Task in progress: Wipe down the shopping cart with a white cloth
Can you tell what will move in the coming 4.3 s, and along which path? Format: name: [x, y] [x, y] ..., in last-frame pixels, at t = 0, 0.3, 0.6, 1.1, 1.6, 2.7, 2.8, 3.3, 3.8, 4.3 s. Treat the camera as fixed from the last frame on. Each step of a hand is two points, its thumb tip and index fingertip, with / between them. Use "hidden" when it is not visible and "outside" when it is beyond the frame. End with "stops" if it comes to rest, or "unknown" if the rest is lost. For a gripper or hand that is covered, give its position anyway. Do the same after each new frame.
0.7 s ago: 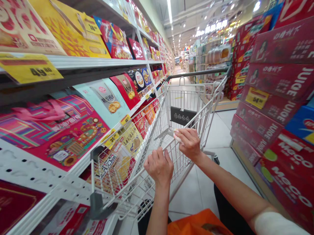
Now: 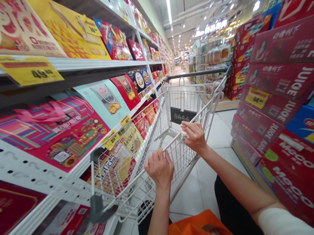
crumpled white cloth: [184, 129] [178, 135] [175, 139] [174, 142] [179, 137] [174, 142] [174, 143] [177, 139] [179, 135] [163, 155]
left hand: [165, 151]/[160, 150] [165, 151]/[160, 149] [165, 152]/[160, 149] [165, 152]/[162, 150] [167, 159]/[162, 149] [155, 174]/[148, 166] [156, 172]/[149, 165] [155, 175]/[149, 164] [125, 190]/[127, 195] [135, 185]/[136, 192]
right hand: [188, 132]/[181, 131] [181, 137]/[175, 134] [179, 143]/[170, 137] [178, 145]/[170, 138] [181, 137]/[176, 136] [181, 144]/[171, 139] [180, 146]/[170, 140] [178, 138]/[173, 137] [180, 133]/[175, 134] [165, 155]/[157, 156]

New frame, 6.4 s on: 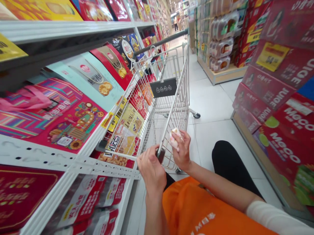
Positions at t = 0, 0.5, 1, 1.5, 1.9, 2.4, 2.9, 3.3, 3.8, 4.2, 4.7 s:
metal shopping cart: [160, 112] [163, 111] [162, 111] [164, 111] [166, 112] [167, 115] [171, 113] [174, 109] [175, 106] [179, 106] [180, 104]
crumpled white cloth: [175, 138] [164, 142] [164, 142] [169, 133] [165, 136] [167, 133] [168, 132] [170, 124] [174, 114] [173, 112] [188, 108]
left hand: [153, 156]/[161, 147] [164, 143]/[163, 148] [167, 153]/[158, 155] [162, 168]/[153, 164] [150, 173]/[142, 169] [133, 189]/[131, 177] [151, 148]/[153, 136] [153, 139]/[152, 137] [138, 130]/[143, 136] [168, 104]/[171, 107] [167, 106]/[169, 105]
right hand: [174, 147]/[171, 137] [167, 151]/[164, 149] [164, 148]/[162, 146] [166, 137]/[166, 137] [160, 140]/[160, 138] [163, 134]/[163, 135] [167, 134]/[165, 134] [168, 128]/[165, 127] [171, 119]/[166, 120] [173, 117]/[169, 114] [190, 112]/[184, 113]

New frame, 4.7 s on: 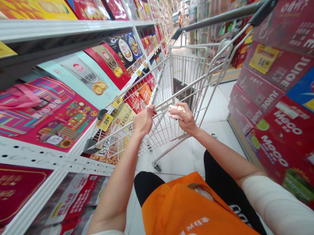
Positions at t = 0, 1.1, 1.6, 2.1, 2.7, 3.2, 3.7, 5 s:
metal shopping cart: [167, 106] [163, 108] [163, 109] [163, 107] [165, 106] [169, 104] [174, 101] [165, 107]
crumpled white cloth: [174, 110] [181, 102] [179, 106] [183, 96] [205, 89] [206, 84] [211, 90] [192, 99]
left hand: [150, 108]/[157, 107] [152, 112]/[159, 108] [153, 114]/[159, 109] [150, 114]/[158, 111] [152, 110]/[157, 113] [201, 88]/[197, 80] [199, 91]/[194, 81] [143, 115]/[144, 123]
right hand: [177, 115]/[171, 115] [184, 109]/[176, 102] [174, 115]/[168, 111] [179, 108]/[173, 106] [200, 98]/[193, 98] [207, 95]/[199, 94] [213, 90]/[205, 91] [194, 100]/[187, 99]

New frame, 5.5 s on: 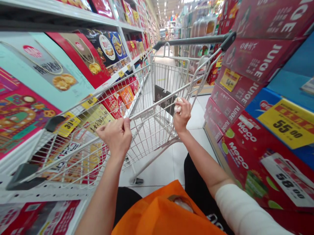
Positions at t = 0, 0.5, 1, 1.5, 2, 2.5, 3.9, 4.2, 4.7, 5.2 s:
metal shopping cart: [145, 114] [144, 115] [142, 115] [143, 116] [140, 116] [140, 118] [139, 121] [135, 122] [130, 124] [131, 124]
crumpled white cloth: [178, 106] [158, 118] [162, 119] [145, 125] [145, 126] [143, 130] [124, 152] [154, 131] [141, 143] [142, 144]
left hand: [126, 121]/[126, 130] [127, 121]/[127, 131] [127, 123]/[129, 129] [99, 134]/[102, 147] [107, 133]/[111, 143] [113, 133]/[118, 141] [64, 170]/[74, 185] [70, 170]/[79, 185] [74, 176]/[90, 185] [31, 201]/[79, 173]
right hand: [179, 109]/[173, 106] [166, 119]/[159, 119] [164, 122]/[157, 122] [150, 128]/[142, 128] [150, 129]/[142, 130] [145, 134]/[138, 134] [131, 153]/[121, 157] [157, 132]/[150, 129] [145, 146]/[137, 146] [144, 148]/[136, 147]

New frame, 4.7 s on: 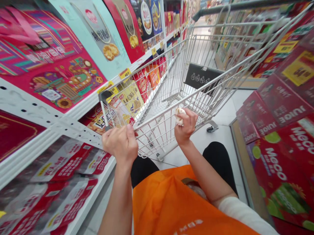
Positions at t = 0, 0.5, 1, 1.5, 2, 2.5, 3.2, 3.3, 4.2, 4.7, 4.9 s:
metal shopping cart: [177, 93] [176, 94] [171, 95] [166, 99] [158, 100] [153, 101] [155, 100] [155, 100] [161, 99] [163, 97] [164, 96]
crumpled white cloth: [180, 116] [181, 117] [148, 127] [143, 136] [145, 143] [143, 147] [148, 140] [148, 139] [156, 141] [162, 137] [162, 131]
left hand: [130, 126]/[136, 138] [104, 134]/[128, 126] [103, 139]/[131, 132] [103, 138]/[133, 133] [101, 139]/[133, 133] [99, 141]/[132, 135] [99, 141]/[131, 134] [98, 142]/[131, 134] [99, 139]/[129, 134] [151, 119]/[148, 127] [149, 119]/[146, 128]
right hand: [183, 120]/[176, 117] [181, 121]/[174, 119] [146, 137]/[141, 138] [142, 143]/[137, 145] [141, 152]/[139, 155] [138, 156]/[135, 159] [145, 150]/[142, 153] [145, 149]/[142, 152] [155, 146]/[151, 149] [163, 140]/[157, 142] [165, 136]/[159, 137]

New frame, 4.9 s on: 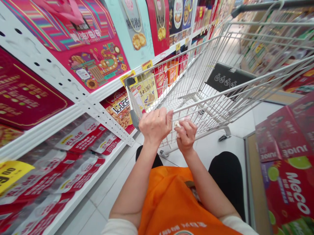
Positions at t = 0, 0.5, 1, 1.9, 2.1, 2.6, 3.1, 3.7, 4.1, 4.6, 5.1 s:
metal shopping cart: [192, 90] [194, 90] [195, 89] [193, 91] [194, 89] [197, 88] [201, 87] [200, 90] [198, 92] [193, 95] [193, 95]
crumpled white cloth: [179, 127] [183, 127] [184, 131] [187, 124] [193, 115] [192, 116] [190, 116] [191, 125] [189, 127] [194, 129] [198, 131]
left hand: [172, 112]/[165, 119] [172, 113]/[166, 120] [169, 113]/[163, 120] [145, 110]/[143, 119] [138, 108]/[143, 116] [199, 97]/[191, 109] [199, 100]/[189, 110] [196, 108]/[185, 113] [192, 114]/[181, 116] [213, 111]/[206, 104] [211, 116]/[201, 106]
right hand: [181, 132]/[175, 132] [185, 132]/[178, 131] [188, 131]/[180, 132] [191, 130]/[183, 130] [193, 124]/[185, 124] [181, 125]/[178, 127] [185, 122]/[182, 125] [190, 129]/[185, 133] [191, 130]/[185, 135] [191, 133]/[187, 136] [198, 132]/[192, 137]

